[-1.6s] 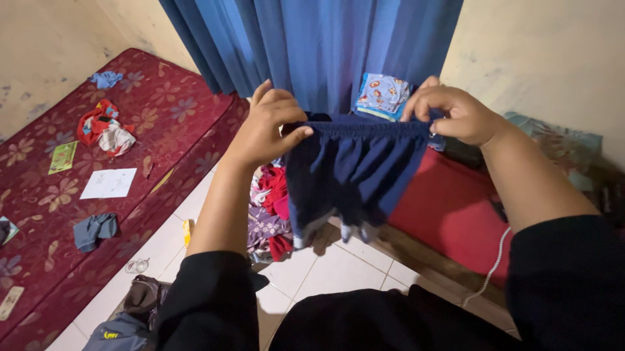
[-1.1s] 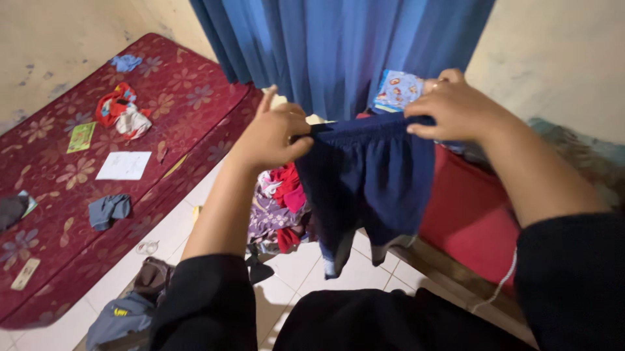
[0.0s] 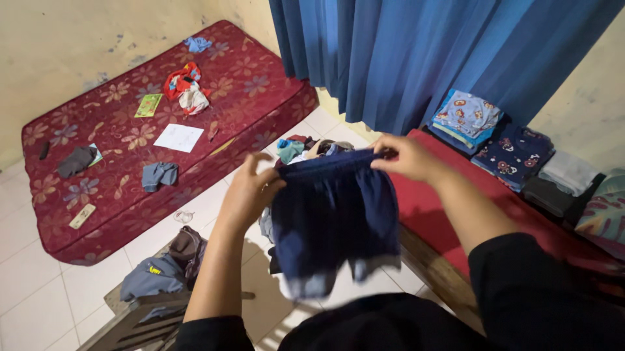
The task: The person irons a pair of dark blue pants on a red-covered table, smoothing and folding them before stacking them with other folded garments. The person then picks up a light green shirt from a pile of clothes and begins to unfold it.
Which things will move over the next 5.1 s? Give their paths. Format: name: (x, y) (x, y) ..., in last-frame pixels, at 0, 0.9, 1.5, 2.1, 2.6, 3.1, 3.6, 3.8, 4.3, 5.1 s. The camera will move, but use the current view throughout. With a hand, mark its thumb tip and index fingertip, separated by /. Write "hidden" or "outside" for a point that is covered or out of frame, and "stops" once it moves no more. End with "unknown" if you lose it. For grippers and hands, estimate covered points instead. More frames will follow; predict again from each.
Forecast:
dark blue pants with patterned hems: (335, 219) (531, 183) (574, 171) (475, 186) (478, 183) (485, 189) (494, 196) (494, 196) (494, 196) (485, 190)
black and silver clothes iron: hidden hidden outside outside outside outside (520, 254) (541, 239) (549, 243) (501, 217)
left hand: (284, 184)/(277, 178) (542, 172)/(554, 135) (462, 183)/(471, 166) (407, 187)/(401, 163) (398, 178)/(392, 153) (423, 214)/(430, 195) (416, 236)/(420, 217) (415, 244)/(420, 224) (409, 240)/(412, 223) (396, 201)/(387, 189)
right hand: (372, 165)/(378, 156) outside (500, 121)/(508, 102) (523, 252)/(527, 252) (523, 253)/(530, 267) (620, 280)/outside (493, 264)/(495, 262) (522, 247)/(525, 244) (526, 253)/(532, 250) (480, 230)/(485, 229)

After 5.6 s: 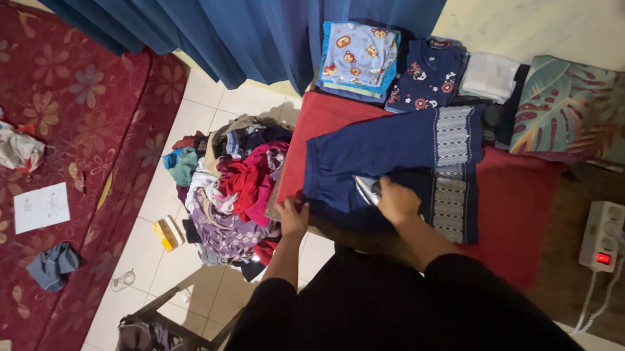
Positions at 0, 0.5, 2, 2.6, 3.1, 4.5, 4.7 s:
dark blue pants with patterned hems: (393, 168) (397, 169) (394, 161) (400, 162) (395, 165) (388, 187) (387, 194)
black and silver clothes iron: (383, 197) (366, 205) (493, 206) (542, 208) stops
left hand: (308, 202)/(296, 198) (307, 204)/(302, 201) (388, 214)/(383, 187) (312, 177)/(289, 168) (314, 171)/(306, 168) (300, 175)/(294, 174) (303, 172)/(294, 173)
right hand: (381, 194)/(386, 188) (356, 211)/(350, 203) (493, 201)/(501, 199) (469, 195)/(483, 188) (459, 189)/(472, 185) (481, 175)/(489, 177) (469, 191)/(476, 190)

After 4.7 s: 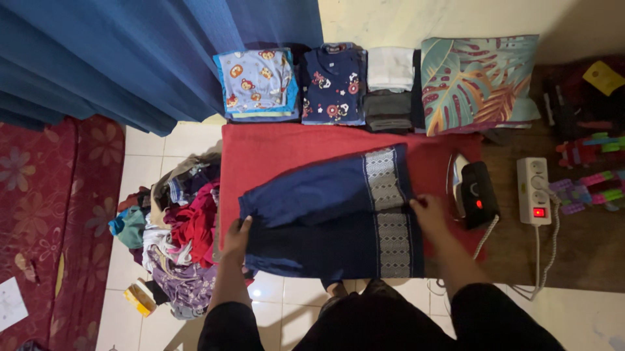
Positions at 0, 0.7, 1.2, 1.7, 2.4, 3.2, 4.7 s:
dark blue pants with patterned hems: (330, 216) (334, 217) (335, 218) (336, 225) (330, 234) (316, 240) (319, 234)
black and silver clothes iron: (473, 191) (470, 186) (410, 171) (384, 173) (367, 194) (311, 204) (301, 207)
left hand: (250, 213)/(244, 215) (297, 219)/(294, 204) (325, 235)/(319, 215) (268, 238)/(248, 233) (251, 224)/(242, 226) (254, 227)/(247, 223) (250, 225)/(243, 219)
right hand: (407, 192)/(415, 190) (462, 190)/(485, 175) (411, 176)/(421, 161) (383, 168)/(388, 161) (358, 198)/(356, 190) (304, 200)/(305, 196) (289, 202)/(288, 199)

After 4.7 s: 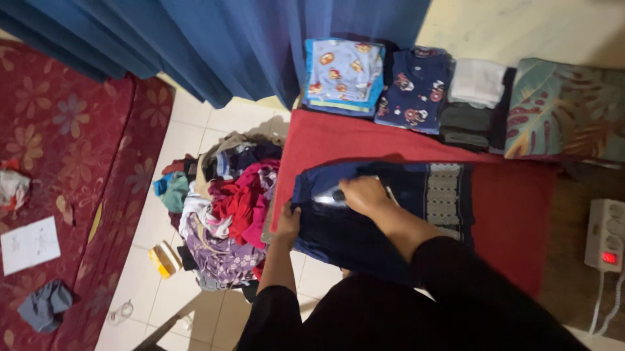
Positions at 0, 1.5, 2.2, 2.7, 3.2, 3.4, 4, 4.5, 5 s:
dark blue pants with patterned hems: (366, 226) (374, 218) (503, 278) outside (613, 298) (598, 310) (535, 225) (584, 302) (510, 341)
black and silver clothes iron: (353, 196) (553, 197) outside stops
left hand: (299, 203)/(291, 195) (308, 227)/(291, 218) (445, 249)/(436, 218) (528, 209)/(518, 168) (611, 303)/(577, 266) (590, 346)/(570, 291) (444, 168)/(427, 134) (493, 225)/(499, 173) (493, 258)/(563, 179)
right hand: (347, 188)/(346, 185) (540, 209)/(557, 198) (502, 252)/(494, 224) outside outside outside outside outside (554, 340)/(558, 331)

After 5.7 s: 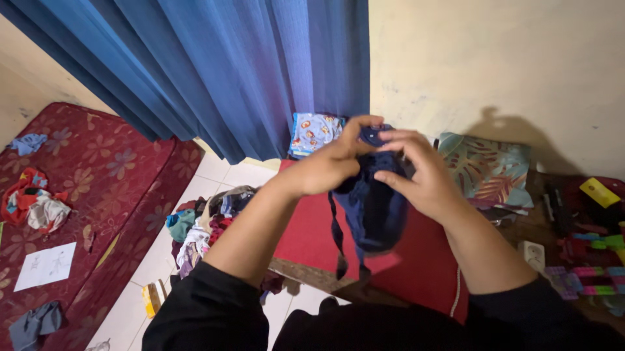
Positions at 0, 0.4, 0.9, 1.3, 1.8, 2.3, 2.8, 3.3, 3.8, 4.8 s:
dark blue pants with patterned hems: (373, 205) (362, 186) (346, 211) (323, 203) (304, 202) (293, 218) (287, 224) (281, 226) (280, 238) (368, 209)
left hand: (358, 166)/(380, 114) (358, 170)/(369, 120) (338, 193)/(351, 168) (299, 168)/(312, 156) (269, 166)/(279, 152) (268, 188)/(265, 167) (259, 200)/(263, 169) (253, 210)/(261, 173) (251, 222)/(259, 189) (287, 203)/(292, 196)
right hand: (378, 176)/(384, 149) (371, 179)/(385, 143) (359, 225)/(371, 189) (364, 244)/(365, 225) (335, 251)/(344, 237) (330, 276)/(328, 268) (325, 279)/(321, 275) (331, 260)/(328, 253) (324, 264)/(330, 247) (461, 255)/(458, 247)

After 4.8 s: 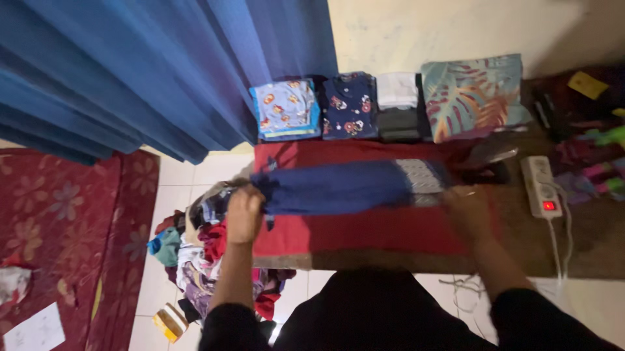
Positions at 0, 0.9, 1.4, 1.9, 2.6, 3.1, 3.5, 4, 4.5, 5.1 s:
dark blue pants with patterned hems: (347, 187) (342, 195) (339, 198) (343, 201) (342, 204) (351, 207) stops
black and silver clothes iron: (483, 163) (483, 163) (483, 163) (483, 163) (483, 163) (489, 157) (412, 184) (419, 188) (393, 198) (341, 198)
left hand: (258, 205)/(262, 196) (279, 206)/(266, 202) (310, 226)/(302, 209) (299, 218)/(302, 212) (389, 216)/(378, 192) (383, 248)/(372, 224) (365, 266)/(355, 252) (329, 257)/(320, 251) (284, 217)/(273, 225) (287, 211)/(280, 213)
right hand: (446, 205)/(442, 198) (419, 189)/(426, 185) (419, 198)/(421, 195) (425, 217)/(420, 214) (413, 218)/(409, 194) (488, 167)/(499, 156) (402, 192)/(402, 182) (413, 186)/(419, 179) (389, 202)/(382, 196) (342, 202)/(343, 194)

